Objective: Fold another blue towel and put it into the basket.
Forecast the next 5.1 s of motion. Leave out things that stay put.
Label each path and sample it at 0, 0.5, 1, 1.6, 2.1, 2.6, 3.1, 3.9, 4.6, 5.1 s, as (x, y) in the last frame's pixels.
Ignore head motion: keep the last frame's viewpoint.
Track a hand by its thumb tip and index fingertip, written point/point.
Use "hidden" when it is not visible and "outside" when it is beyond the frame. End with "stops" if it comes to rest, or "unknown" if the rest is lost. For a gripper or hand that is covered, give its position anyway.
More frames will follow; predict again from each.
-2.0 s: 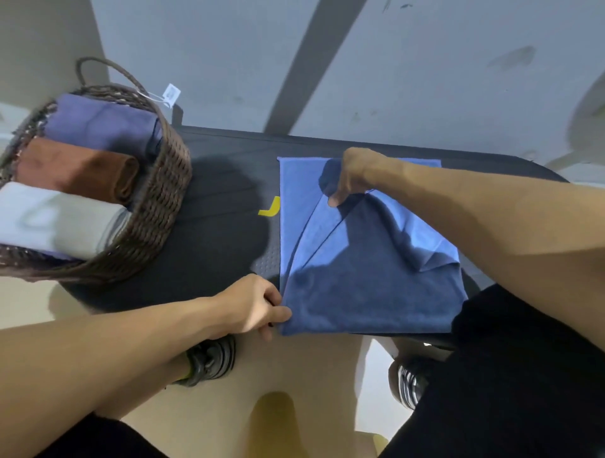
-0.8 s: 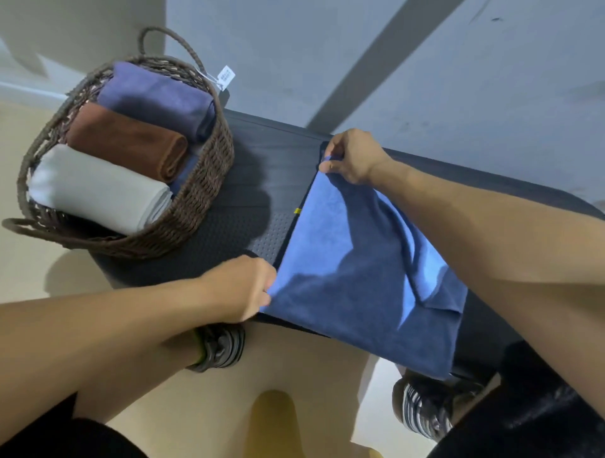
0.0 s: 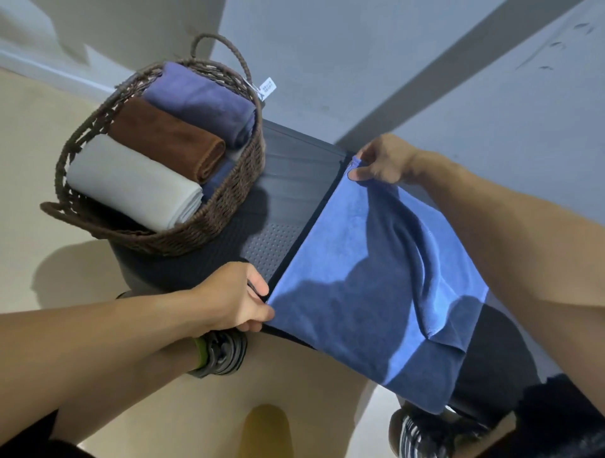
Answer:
blue towel: (380, 283) (354, 282) (364, 274) (363, 275) (367, 274) (364, 268) (361, 270) (366, 271) (376, 255) (387, 258)
left hand: (269, 313)/(263, 297) (254, 305)/(240, 318) (293, 226)/(283, 229) (331, 174)/(337, 166) (328, 165)/(334, 164) (324, 150)/(333, 155) (325, 164)/(328, 156) (333, 173)/(331, 171) (336, 169)/(323, 163) (288, 279)/(273, 270)
right hand: (352, 176)/(362, 176) (323, 153)/(333, 166) (404, 201)/(426, 227) (413, 275)/(426, 267) (443, 243)/(454, 245) (476, 220)/(471, 235) (462, 233)/(474, 231) (472, 227)/(473, 225) (472, 245)/(481, 251) (438, 344)/(461, 363)

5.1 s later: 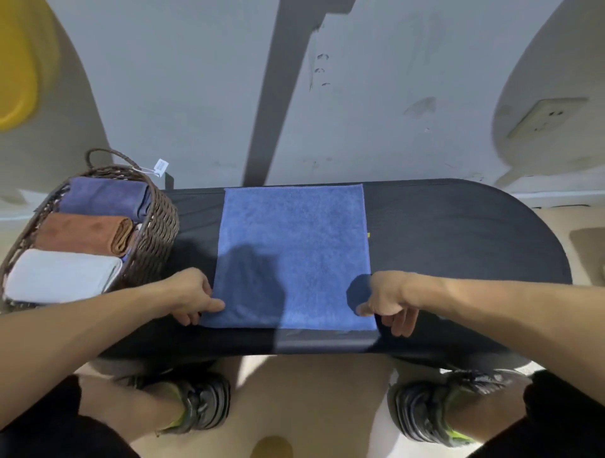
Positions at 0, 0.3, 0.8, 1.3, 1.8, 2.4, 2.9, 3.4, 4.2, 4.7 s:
blue towel: (293, 255) (291, 259) (288, 276) (288, 265) (291, 268) (285, 297) (288, 283) (286, 294) (289, 291) (288, 287)
left hand: (222, 305)/(207, 303) (214, 323)/(199, 326) (232, 333)/(218, 330) (295, 356)/(289, 323) (215, 336)/(217, 332) (202, 351)/(202, 353) (212, 304)/(217, 306) (207, 278)/(216, 284) (219, 271)/(217, 276) (211, 267)/(209, 276)
right hand: (359, 307)/(384, 315) (366, 331)/(378, 335) (365, 341)/(375, 331) (327, 318)/(327, 316) (335, 347)/(338, 321) (377, 349)/(386, 338) (359, 302)/(357, 302) (361, 262)/(361, 273) (357, 260)/(363, 270) (365, 255)/(368, 263)

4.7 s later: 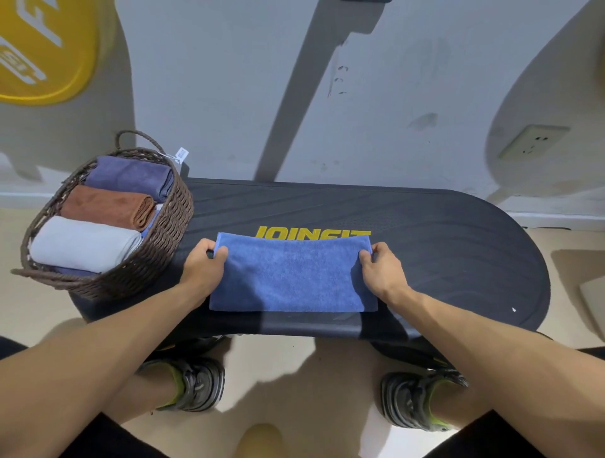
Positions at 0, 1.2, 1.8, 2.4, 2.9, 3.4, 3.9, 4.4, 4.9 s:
blue towel: (293, 273) (297, 279) (299, 279) (342, 277) (314, 275) (298, 279) (294, 281) (296, 279) (317, 239)
left hand: (222, 249)/(220, 256) (289, 268)/(285, 256) (319, 300)/(324, 264) (328, 299)/(332, 262) (327, 228)/(339, 252) (285, 281)/(285, 276) (270, 281)/(255, 284) (285, 288)/(270, 272) (315, 245)/(322, 223)
right hand: (366, 249)/(367, 257) (354, 291)/(378, 298) (341, 281)/(355, 277) (406, 264)/(409, 271) (316, 252)/(320, 245) (305, 293)/(312, 253) (294, 296)/(303, 252) (295, 299)/(302, 257) (330, 266)/(316, 218)

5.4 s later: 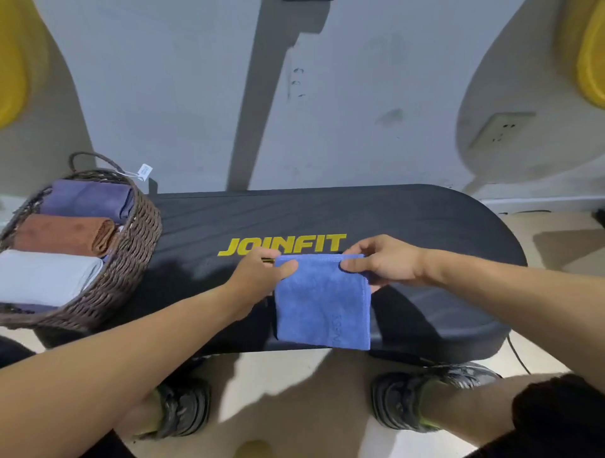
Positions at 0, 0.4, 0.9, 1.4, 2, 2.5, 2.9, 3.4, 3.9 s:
blue towel: (322, 300) (327, 294) (324, 292) (324, 288) (324, 289) (322, 285) (324, 288) (327, 285) (346, 260)
left hand: (296, 268)/(283, 275) (300, 291)/(284, 272) (305, 334)/(306, 303) (299, 306)/(298, 299) (299, 280)/(281, 286) (299, 268)/(277, 270) (305, 278)/(277, 286) (319, 280)/(300, 279) (339, 221)/(333, 219)
right hand: (341, 271)/(344, 269) (352, 266)/(365, 272) (335, 335)/(327, 294) (346, 329)/(338, 295) (345, 281)/(356, 281) (345, 264)/(360, 258) (346, 266)/(367, 267) (352, 273)/(364, 278) (310, 248)/(301, 222)

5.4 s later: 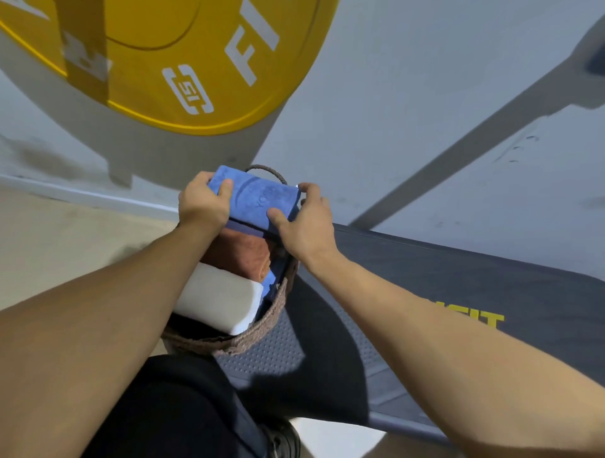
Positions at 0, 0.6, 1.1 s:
left hand: (226, 179)/(218, 179) (215, 235)/(202, 219) (221, 248)/(199, 236)
right hand: (272, 211)/(297, 188) (266, 252)/(276, 239) (264, 245)/(267, 228)

